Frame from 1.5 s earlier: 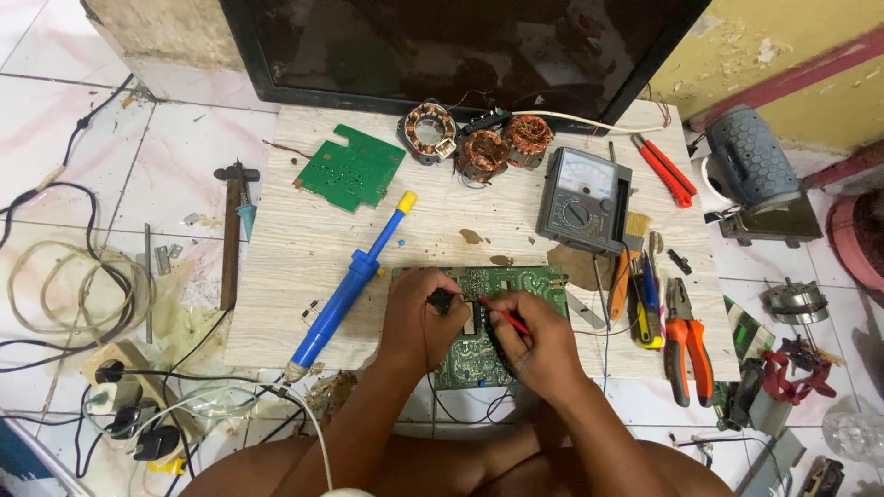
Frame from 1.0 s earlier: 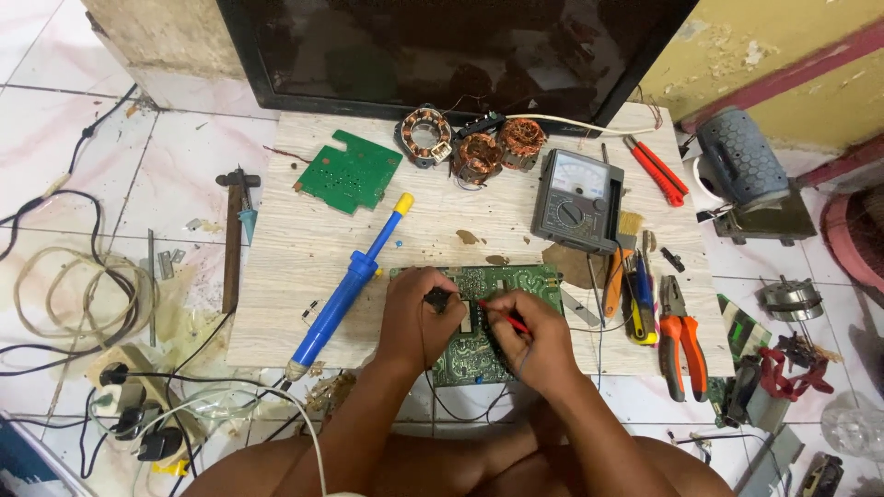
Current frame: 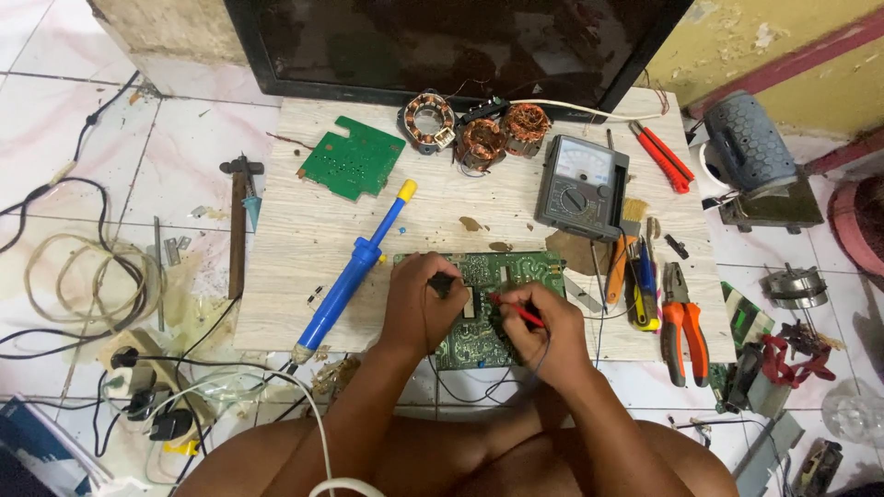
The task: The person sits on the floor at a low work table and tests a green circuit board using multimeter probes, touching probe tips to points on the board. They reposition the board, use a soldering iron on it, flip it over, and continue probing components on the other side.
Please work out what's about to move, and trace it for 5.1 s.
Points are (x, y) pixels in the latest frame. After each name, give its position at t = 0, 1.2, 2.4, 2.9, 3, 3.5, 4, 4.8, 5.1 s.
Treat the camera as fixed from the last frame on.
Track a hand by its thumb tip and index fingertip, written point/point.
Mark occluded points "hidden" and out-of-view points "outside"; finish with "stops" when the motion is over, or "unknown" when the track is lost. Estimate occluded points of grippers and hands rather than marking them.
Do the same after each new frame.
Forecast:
large green and brown circuit board: (478, 309) (486, 320) (488, 299) (509, 275) (503, 283) (503, 292) (496, 282) (492, 296) (502, 301)
red multimeter probe: (522, 313) (603, 325) (587, 277) (635, 277) (631, 290) (624, 306) (628, 303) (603, 315) (593, 325)
black multimeter probe: (441, 283) (403, 314) (396, 280) (371, 289) (366, 299) (369, 313) (350, 307) (386, 305) (413, 305)
left hand: (460, 283)/(455, 280) (419, 311)/(413, 287) (409, 283)/(402, 261) (402, 286)/(389, 272) (397, 290)/(382, 287) (402, 301)/(382, 293) (371, 292)/(365, 281) (407, 311)/(402, 286) (435, 293)/(434, 266)
right hand: (505, 308)/(505, 305) (586, 317)/(589, 307) (573, 285)/(578, 258) (602, 286)/(629, 270) (601, 292)/(630, 280) (595, 303)/(621, 289) (608, 300)/(617, 285) (582, 318)/(588, 298) (571, 311)/(575, 293)

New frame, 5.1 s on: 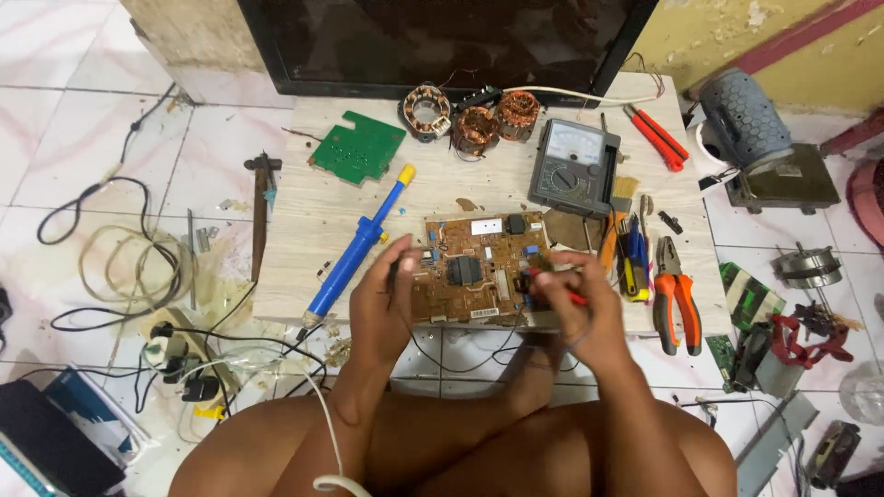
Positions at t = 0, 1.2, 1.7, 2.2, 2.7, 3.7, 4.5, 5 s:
red multimeter probe: (564, 290) (519, 314) (514, 314) (520, 315) (520, 312) (513, 307) stops
black multimeter probe: (392, 273) (449, 287) stops
left hand: (411, 261)/(413, 239) (460, 287)/(463, 280) (460, 290)/(464, 280) (462, 283)/(462, 271) (459, 284)/(465, 272) (466, 296)/(470, 282) (467, 289)/(461, 272) (472, 298)/(469, 283)
right hand: (542, 278)/(546, 261) (499, 312)/(499, 308) (497, 313)/(494, 311) (498, 314)/(493, 309) (502, 312)/(500, 309) (493, 302)/(492, 303) stops

